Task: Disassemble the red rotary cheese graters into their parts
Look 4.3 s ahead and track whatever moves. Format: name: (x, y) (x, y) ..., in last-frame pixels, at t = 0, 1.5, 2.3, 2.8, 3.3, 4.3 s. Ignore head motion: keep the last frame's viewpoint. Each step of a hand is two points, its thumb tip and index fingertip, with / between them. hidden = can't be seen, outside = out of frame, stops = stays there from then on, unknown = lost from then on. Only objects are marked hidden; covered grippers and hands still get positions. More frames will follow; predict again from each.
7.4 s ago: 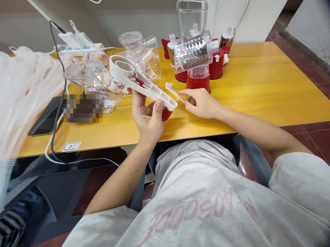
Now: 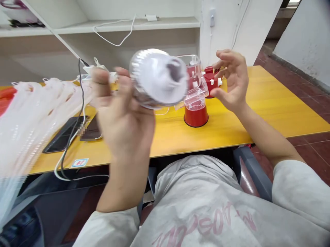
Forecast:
right hand: (205, 97)/(212, 61) (226, 71)/(235, 59) (205, 99)/(190, 85) (201, 111)/(190, 85) unknown

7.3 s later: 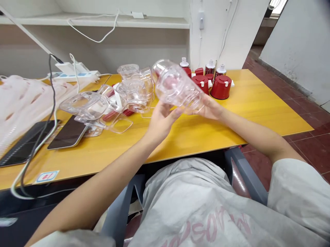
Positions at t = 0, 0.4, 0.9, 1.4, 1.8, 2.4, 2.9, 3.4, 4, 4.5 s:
clear plastic grater housing: (178, 88) (173, 117) (179, 103) (180, 97) (179, 95) (182, 94) (209, 93) (224, 92) (230, 89) (226, 90)
clear plastic grater housing: (137, 93) (137, 93) (137, 93) (137, 93) (137, 93) (147, 98) (158, 100) (182, 97) (201, 92) (196, 93)
left hand: (186, 110)/(183, 91) (166, 135)/(158, 112) (115, 132)/(78, 106) (116, 125)/(20, 101) (153, 94)/(134, 68) (164, 103)/(150, 82) (166, 111)/(162, 82) (191, 108)/(182, 82) (214, 101)/(200, 72) (101, 117)/(36, 81)
right hand: (201, 99)/(185, 94) (179, 141)/(169, 121) (181, 124)/(176, 104) (180, 118)/(189, 85) (182, 108)/(191, 83) (183, 107)/(194, 79) (210, 104)/(221, 74) (226, 102)/(236, 72) (232, 99)/(243, 73) (268, 86)/(276, 66)

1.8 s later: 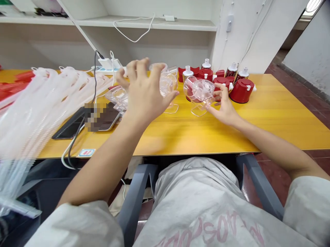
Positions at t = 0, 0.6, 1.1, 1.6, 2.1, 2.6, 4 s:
clear plastic grater housing: (199, 95) (202, 94) (229, 95) (244, 96) (250, 94) stops
clear plastic grater housing: (168, 89) (173, 95) (181, 97) (204, 97) (224, 94) (219, 94) (219, 94)
left hand: (181, 92)/(167, 67) (188, 101)/(177, 81) (187, 108)/(188, 81) (211, 108)/(206, 83) (236, 104)/(225, 74) (138, 108)/(95, 74) (156, 62)/(143, 50)
right hand: (203, 107)/(213, 85) (204, 106)/(217, 80) (230, 106)/(245, 78) (246, 106)/(261, 77) (252, 103)/(268, 78) (300, 94)/(312, 74) (221, 133)/(217, 136)

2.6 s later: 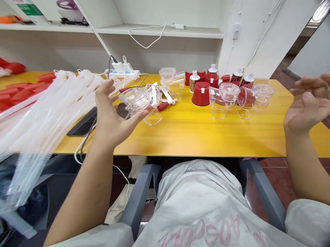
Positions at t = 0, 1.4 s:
left hand: (148, 109)/(112, 77) (165, 67)/(153, 55)
right hand: (307, 100)/(318, 80) (226, 136)/(222, 139)

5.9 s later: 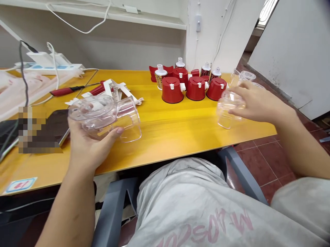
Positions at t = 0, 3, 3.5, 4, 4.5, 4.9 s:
clear plastic grater housing: (230, 108) (221, 94) stops
clear plastic grater housing: (106, 118) (169, 99) (184, 111) (185, 117) stops
red-handled screwdriver: (70, 90) (192, 34) (193, 39) (192, 56) (193, 54) (202, 44)
left hand: (130, 129)/(99, 105) (166, 100)/(159, 78) (185, 124)/(179, 100) (187, 129)/(179, 105) (184, 132)/(170, 96) (170, 123)/(177, 92)
right hand: (225, 109)/(226, 94) (189, 36)/outside (182, 42)/outside (182, 64)/(177, 27) (185, 62)/(176, 22) (195, 50)/(190, 9)

